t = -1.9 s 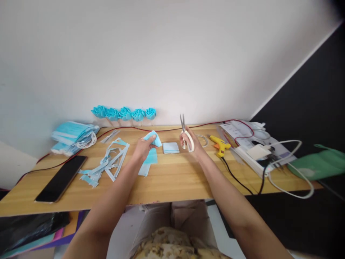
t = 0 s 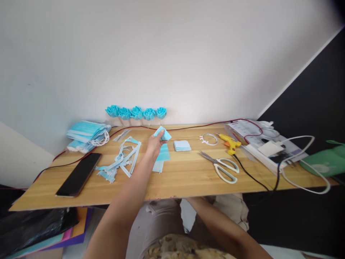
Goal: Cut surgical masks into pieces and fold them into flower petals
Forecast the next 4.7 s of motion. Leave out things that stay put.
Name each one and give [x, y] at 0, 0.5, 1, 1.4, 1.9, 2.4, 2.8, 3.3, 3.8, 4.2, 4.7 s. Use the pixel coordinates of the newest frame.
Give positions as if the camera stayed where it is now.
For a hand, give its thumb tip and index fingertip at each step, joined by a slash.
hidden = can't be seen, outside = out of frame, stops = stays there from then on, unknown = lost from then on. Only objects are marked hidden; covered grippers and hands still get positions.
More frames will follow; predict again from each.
white-handled scissors: [218, 163] [218, 163] [218, 163] [218, 161] [205, 149] [210, 151] stops
blue and white mask square: [163, 134] [163, 134] [165, 135] [170, 137] [172, 137] [174, 136] [178, 138] [180, 139] [176, 136] [177, 136] [179, 138]
left hand: [165, 129]/[164, 132] [165, 130]/[164, 132] [168, 131]/[166, 134] [173, 133]/[171, 136] [175, 132]/[174, 137] [178, 133]/[179, 134] [178, 135]/[175, 142] [179, 136]/[175, 143] [176, 133]/[172, 141] stops

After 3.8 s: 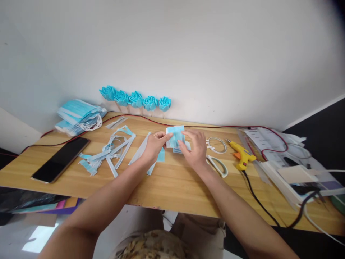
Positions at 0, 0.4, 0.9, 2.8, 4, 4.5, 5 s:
blue and white mask square: [175, 137] [176, 137] [179, 139] [177, 150] [178, 145] [174, 144] [184, 140]
left hand: [175, 133]/[169, 141] [175, 133]/[169, 141] [175, 134]/[169, 143] [179, 144]/[178, 128] [178, 140]/[176, 143] [178, 140]/[175, 141] [179, 138]/[176, 144]
right hand: [180, 140]/[180, 134] [183, 136]/[190, 122] [184, 134]/[186, 142] [179, 140]/[177, 140] [183, 138]/[183, 138] [180, 139]/[179, 142] [190, 133]/[188, 137]

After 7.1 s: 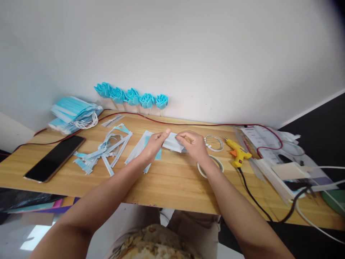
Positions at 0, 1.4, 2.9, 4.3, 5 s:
blue and white mask square: [173, 142] [173, 141] [181, 147] hidden hidden
stack of cut mask squares: [179, 150] [179, 150] [179, 150] [180, 143] [178, 144]
left hand: [172, 131]/[174, 140] [174, 134]/[174, 137] [179, 148]/[182, 144] [175, 144]/[174, 131] [175, 146]/[173, 130]
right hand: [178, 137]/[176, 140] [179, 135]/[179, 138] [181, 141]/[182, 143] [181, 141]/[182, 138] [178, 148]/[178, 138]

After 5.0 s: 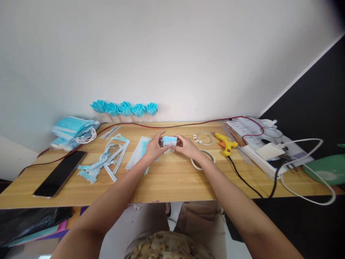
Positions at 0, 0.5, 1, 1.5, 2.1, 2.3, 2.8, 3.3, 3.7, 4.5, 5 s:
left hand: [169, 146]/[166, 132] [170, 146]/[169, 135] [170, 144]/[168, 140] [171, 146]/[168, 134] [170, 144]/[165, 145] [170, 144]/[164, 146] [174, 145]/[170, 145] [171, 141]/[168, 140] [172, 149]/[171, 138] [167, 143]/[164, 128] [166, 148]/[165, 133]
right hand: [173, 147]/[171, 139] [171, 148]/[169, 140] [173, 146]/[173, 144] [172, 147]/[174, 146] [171, 147]/[174, 145] [172, 147]/[176, 146] [176, 141]/[177, 140] [175, 140]/[174, 133] [175, 145]/[169, 138] [170, 138]/[173, 141] [175, 142]/[176, 145]

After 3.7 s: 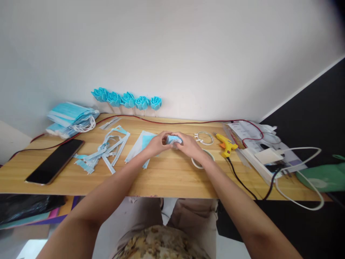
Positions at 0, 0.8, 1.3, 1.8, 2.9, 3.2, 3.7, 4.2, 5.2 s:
blue mask square: [147, 141] [147, 141] [147, 141] [147, 141] [147, 145] [144, 144] [136, 121] [151, 128] [164, 130]
left hand: [172, 146]/[172, 134] [169, 139]/[165, 124] [166, 145]/[166, 130] [177, 162]/[176, 147] [182, 160]/[180, 147] [183, 158]/[181, 144] [176, 141]/[181, 135] [154, 123]/[155, 123] [166, 128]/[171, 131]
right hand: [176, 142]/[170, 134] [172, 135]/[174, 138] [175, 139]/[176, 142] [177, 138]/[176, 140] [150, 136]/[147, 135] [150, 136]/[147, 136] [152, 116]/[153, 115] [163, 137]/[161, 139] [170, 127]/[167, 128]

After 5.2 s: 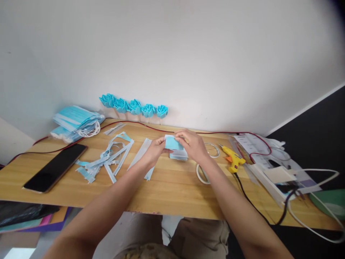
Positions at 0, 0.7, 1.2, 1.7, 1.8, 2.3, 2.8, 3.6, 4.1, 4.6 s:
left hand: [174, 139]/[178, 142] [176, 142]/[176, 144] [172, 139]/[173, 140] [174, 140]/[174, 142] [174, 141]/[174, 142] [174, 144]/[174, 139] [173, 142]/[172, 142] [172, 139]/[170, 142] [173, 141]/[172, 144] [174, 142]/[171, 146]
right hand: [177, 138]/[174, 139] [179, 142]/[177, 136] [180, 139]/[180, 143] [181, 139]/[182, 145] [181, 139]/[182, 144] [179, 141]/[178, 145] [174, 146]/[177, 132] [179, 142]/[178, 132] [177, 142]/[176, 133] [179, 141]/[180, 146]

